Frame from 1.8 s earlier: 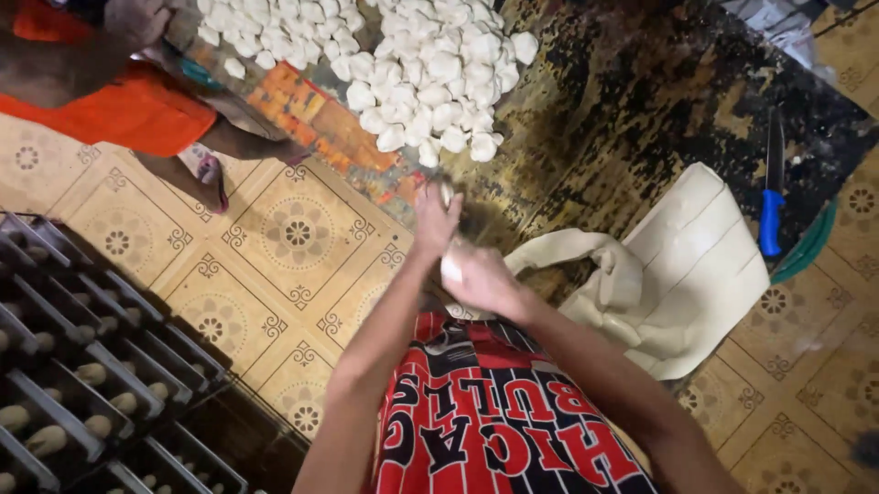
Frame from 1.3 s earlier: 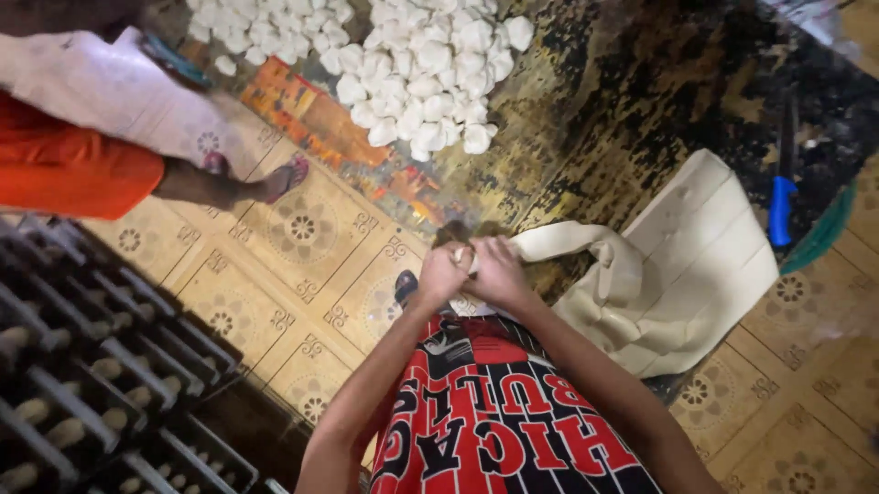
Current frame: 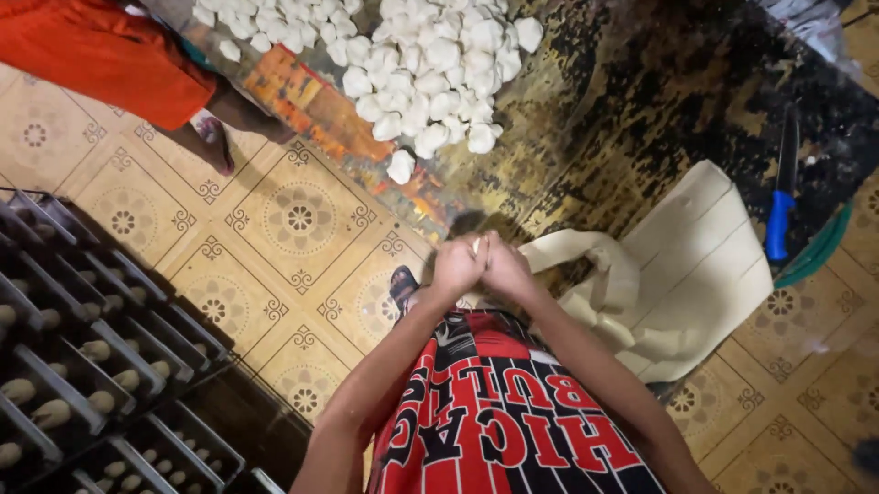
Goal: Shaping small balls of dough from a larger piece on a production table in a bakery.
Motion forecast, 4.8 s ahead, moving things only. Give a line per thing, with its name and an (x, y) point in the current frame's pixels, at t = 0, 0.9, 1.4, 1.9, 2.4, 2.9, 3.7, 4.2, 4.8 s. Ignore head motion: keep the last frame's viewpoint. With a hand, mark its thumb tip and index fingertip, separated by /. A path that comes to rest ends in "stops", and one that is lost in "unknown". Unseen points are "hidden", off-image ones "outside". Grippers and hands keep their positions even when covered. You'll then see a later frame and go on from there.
long dough strip: (556, 248) (567, 271) (574, 267) (578, 273) (588, 273) (599, 275) (589, 283) (591, 282) (572, 276)
left hand: (493, 239)/(482, 263) (478, 272)/(487, 251) (506, 240)/(499, 251) (485, 240)/(470, 213) (528, 283)/(524, 256) (543, 245)/(530, 250) (515, 264)/(521, 252) (543, 244)/(534, 258) (521, 260)/(526, 248)
right hand: (473, 261)/(482, 246) (491, 288)/(501, 275) (491, 252)/(501, 252) (473, 251)/(486, 227) (511, 274)/(514, 267) (522, 252)/(532, 259) (524, 291)/(534, 279) (514, 254)/(524, 259) (514, 246)/(520, 212)

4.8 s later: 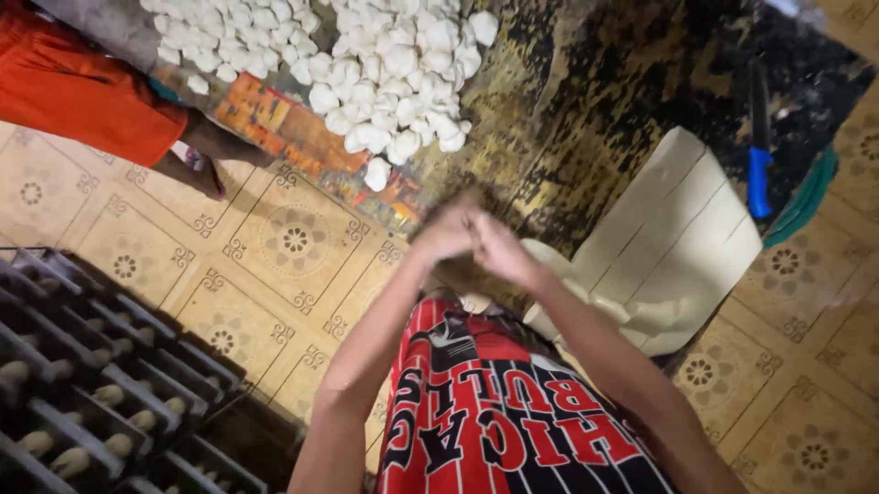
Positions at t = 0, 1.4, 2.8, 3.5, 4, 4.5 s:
long dough strip: (544, 257) (488, 251) (468, 261) (474, 269) (474, 265) (353, 281)
left hand: (491, 248)/(494, 236) (483, 217)/(480, 233) (463, 218)/(458, 230) (477, 262)/(476, 246) (487, 258)/(485, 262) (430, 158)/(422, 164)
right hand: (483, 235)/(485, 201) (475, 262)/(483, 257) (463, 274)/(466, 265) (470, 293)/(472, 259) (466, 296)/(476, 248) (343, 288)/(348, 278)

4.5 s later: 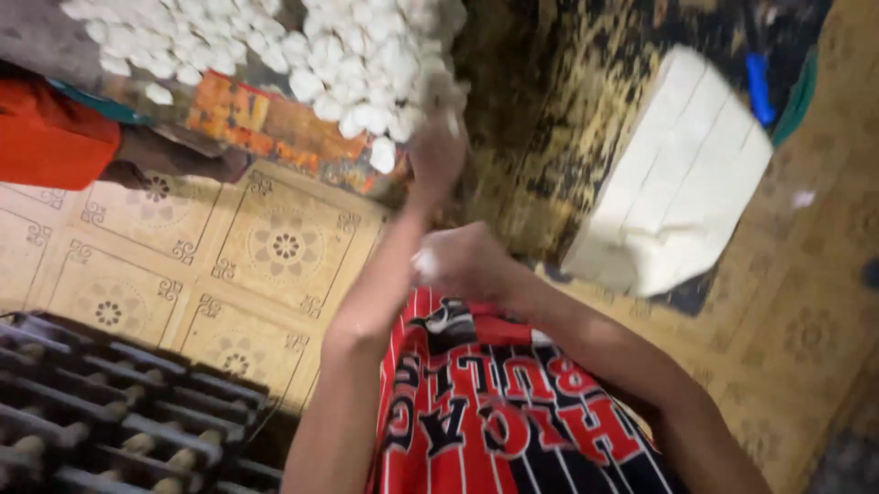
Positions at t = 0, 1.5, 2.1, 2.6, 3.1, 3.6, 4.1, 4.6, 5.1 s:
long dough strip: hidden (674, 149) (526, 213) (521, 198) (554, 215) (575, 188) (583, 194) (608, 191) (626, 168)
left hand: (459, 118)/(449, 126) (693, 116)/(706, 97) (481, 207)/(485, 171) (516, 207)/(504, 179) (536, 255)/(540, 212) (505, 136)/(483, 99) (494, 212)/(488, 204) (528, 194)/(522, 212) (525, 99)/(502, 91)
right hand: (419, 269)/(419, 259) (697, 131)/(724, 100) (564, 219)/(621, 189) (570, 255)/(587, 241) (577, 230)/(582, 203) (518, 161)/(533, 144) (486, 235)/(485, 206) (510, 216)/(517, 216) (519, 209)/(529, 189)

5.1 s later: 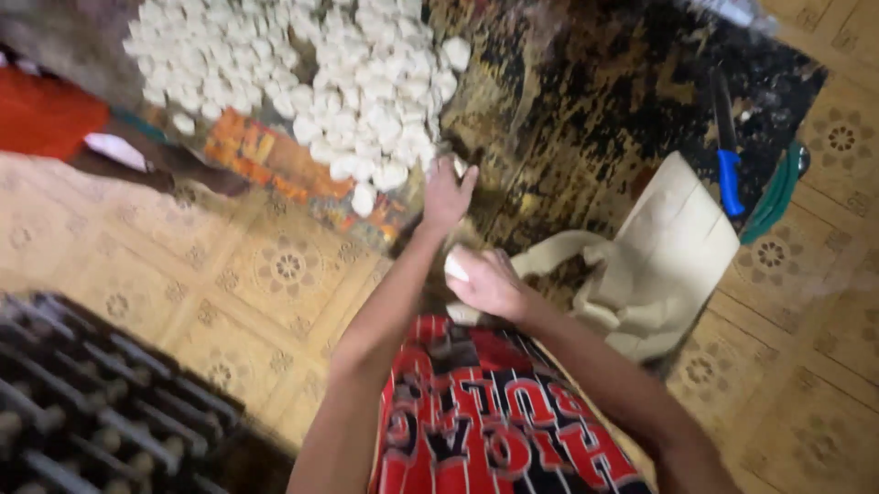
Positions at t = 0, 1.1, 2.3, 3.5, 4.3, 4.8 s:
long dough strip: (556, 250) (553, 259) (557, 262) (575, 262) (587, 272) (583, 275)
left hand: (472, 179)/(456, 170) (467, 205)/(447, 187) (484, 214)/(471, 213) (499, 207)/(485, 213) (516, 267)/(517, 258) (504, 210)/(491, 214)
right hand: (456, 275)/(469, 259) (462, 286)/(469, 267) (471, 293)/(476, 274) (493, 286)/(495, 281) (516, 286)/(517, 245) (498, 273)/(505, 263)

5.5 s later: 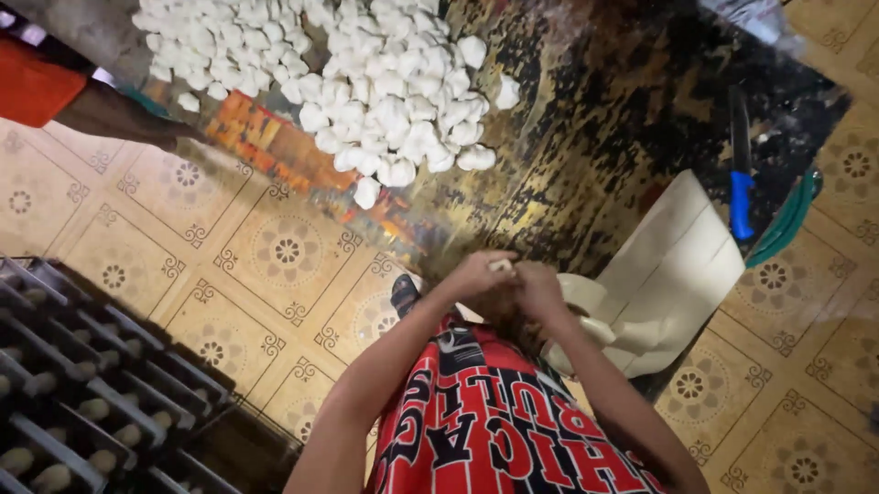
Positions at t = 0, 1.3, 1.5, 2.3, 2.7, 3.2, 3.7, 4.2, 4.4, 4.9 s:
long dough strip: (577, 291) (480, 275) (488, 269) (496, 266) (496, 265) (508, 268) (503, 277) (501, 273) (489, 264) (489, 274)
left hand: (513, 278)/(517, 259) (476, 274)/(480, 260) (494, 283)/(491, 261) (504, 253)/(493, 264) (497, 230)/(488, 244) (496, 273)/(497, 253) (505, 265)/(501, 269) (504, 238)/(494, 248) (496, 206)/(474, 178) (495, 280)/(497, 258)
right hand: (514, 290)/(515, 283) (480, 290)/(488, 257) (487, 293)/(488, 263) (487, 258)/(490, 266) (486, 275)/(494, 272) (487, 279)/(487, 254) (488, 295)/(505, 251) (484, 289)/(490, 285) (471, 280)/(477, 262) (488, 288)/(491, 266)

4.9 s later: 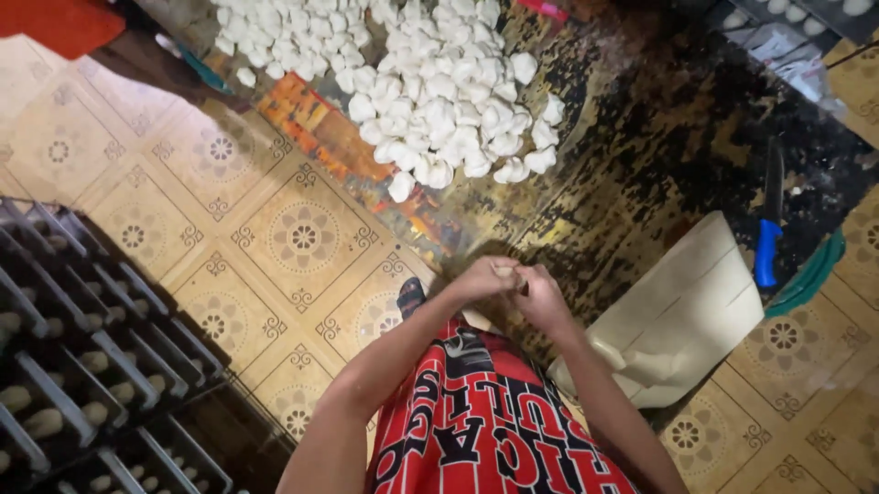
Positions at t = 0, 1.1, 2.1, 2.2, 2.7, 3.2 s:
long dough strip: (511, 274) (514, 237) hidden hidden hidden hidden
left hand: (516, 281)/(521, 260) (518, 200)/(499, 153) (609, 304)/(597, 302) (610, 302)/(595, 300) (413, 289)/(408, 292) (390, 160)/(416, 143)
right hand: (507, 288)/(514, 267) (500, 244)/(510, 231) (688, 327)/(693, 320) (693, 324)/(697, 315) (607, 322)/(614, 310) (483, 255)/(497, 234)

